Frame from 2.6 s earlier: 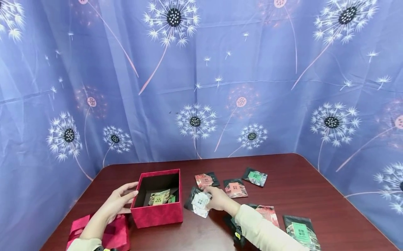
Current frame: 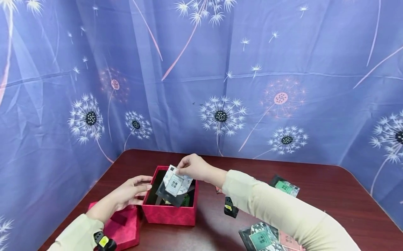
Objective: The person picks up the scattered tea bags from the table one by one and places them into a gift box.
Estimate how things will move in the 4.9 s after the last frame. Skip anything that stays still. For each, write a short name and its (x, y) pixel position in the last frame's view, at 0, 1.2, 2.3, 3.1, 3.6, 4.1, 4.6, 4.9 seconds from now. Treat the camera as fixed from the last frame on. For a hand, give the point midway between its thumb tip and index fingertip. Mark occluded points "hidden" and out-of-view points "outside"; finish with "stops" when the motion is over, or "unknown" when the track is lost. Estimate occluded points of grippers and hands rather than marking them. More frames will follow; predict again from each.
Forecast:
white tea bag packet: (174, 185) (173, 198) (168, 197) stops
red and black tea bag packet: (219, 189) (219, 189) (219, 189) (221, 186) (222, 187) (221, 187) (221, 181) (219, 178)
right hand: (179, 173) (175, 186) (219, 163) (228, 179) (233, 182) (233, 184) (230, 175) (228, 171)

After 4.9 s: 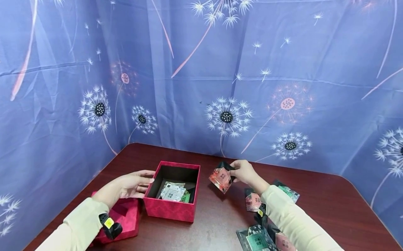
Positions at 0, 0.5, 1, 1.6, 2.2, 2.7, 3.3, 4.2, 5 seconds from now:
red and black tea bag packet: (222, 177) (220, 164) (207, 164) (193, 172) (184, 181) (183, 191) (176, 194) stops
teal and black tea bag packet: (256, 239) (256, 239) (256, 239) (256, 239) (256, 239) (256, 239) (256, 239) (256, 239) (261, 245)
right hand: (230, 172) (229, 159) (216, 158) (201, 166) (191, 174) (188, 182) (192, 183) (222, 215) (250, 241)

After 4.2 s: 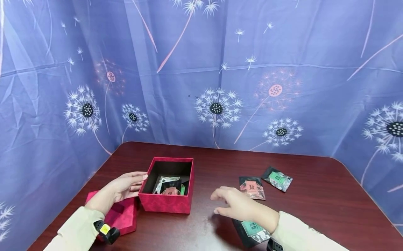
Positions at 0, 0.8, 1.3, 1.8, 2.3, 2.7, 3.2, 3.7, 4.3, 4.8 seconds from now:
teal and black tea bag packet: (252, 231) (251, 231) (255, 229) (256, 229) (253, 228) (251, 227) (246, 222) (237, 215) (223, 204) (210, 195)
right hand: (215, 205) (244, 228) (249, 228) (250, 228) (249, 225) (246, 224) (241, 218) (234, 210) (223, 198) (212, 190)

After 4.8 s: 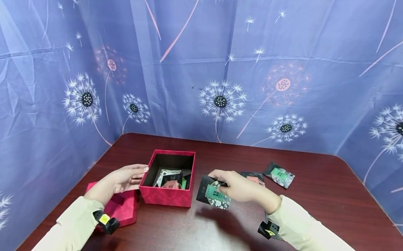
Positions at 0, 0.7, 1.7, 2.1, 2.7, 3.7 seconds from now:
teal and black tea bag packet: (214, 192) (209, 189) (201, 172) (184, 171) (174, 179) (173, 183)
right hand: (215, 186) (210, 181) (204, 168) (187, 164) (177, 171) (198, 172)

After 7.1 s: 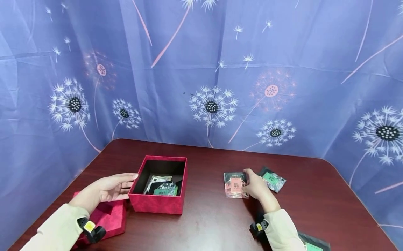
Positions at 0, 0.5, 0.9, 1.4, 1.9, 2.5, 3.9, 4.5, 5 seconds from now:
pink and black tea bag packet: (236, 185) (235, 184) (233, 183) (236, 184) (226, 180) (208, 178) (177, 185) (170, 187) (160, 188)
right hand: (246, 180) (244, 177) (245, 176) (246, 178) (238, 176) (221, 174) (191, 184) (184, 184) (187, 188)

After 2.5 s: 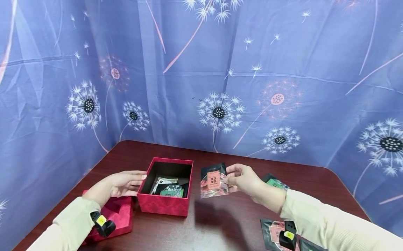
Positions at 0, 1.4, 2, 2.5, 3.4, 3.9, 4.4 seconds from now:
pink and black tea bag packet: (214, 181) (184, 187) (177, 188) (167, 189) stops
right hand: (228, 177) (198, 186) (191, 186) (194, 190) (219, 208) (234, 222) (246, 227)

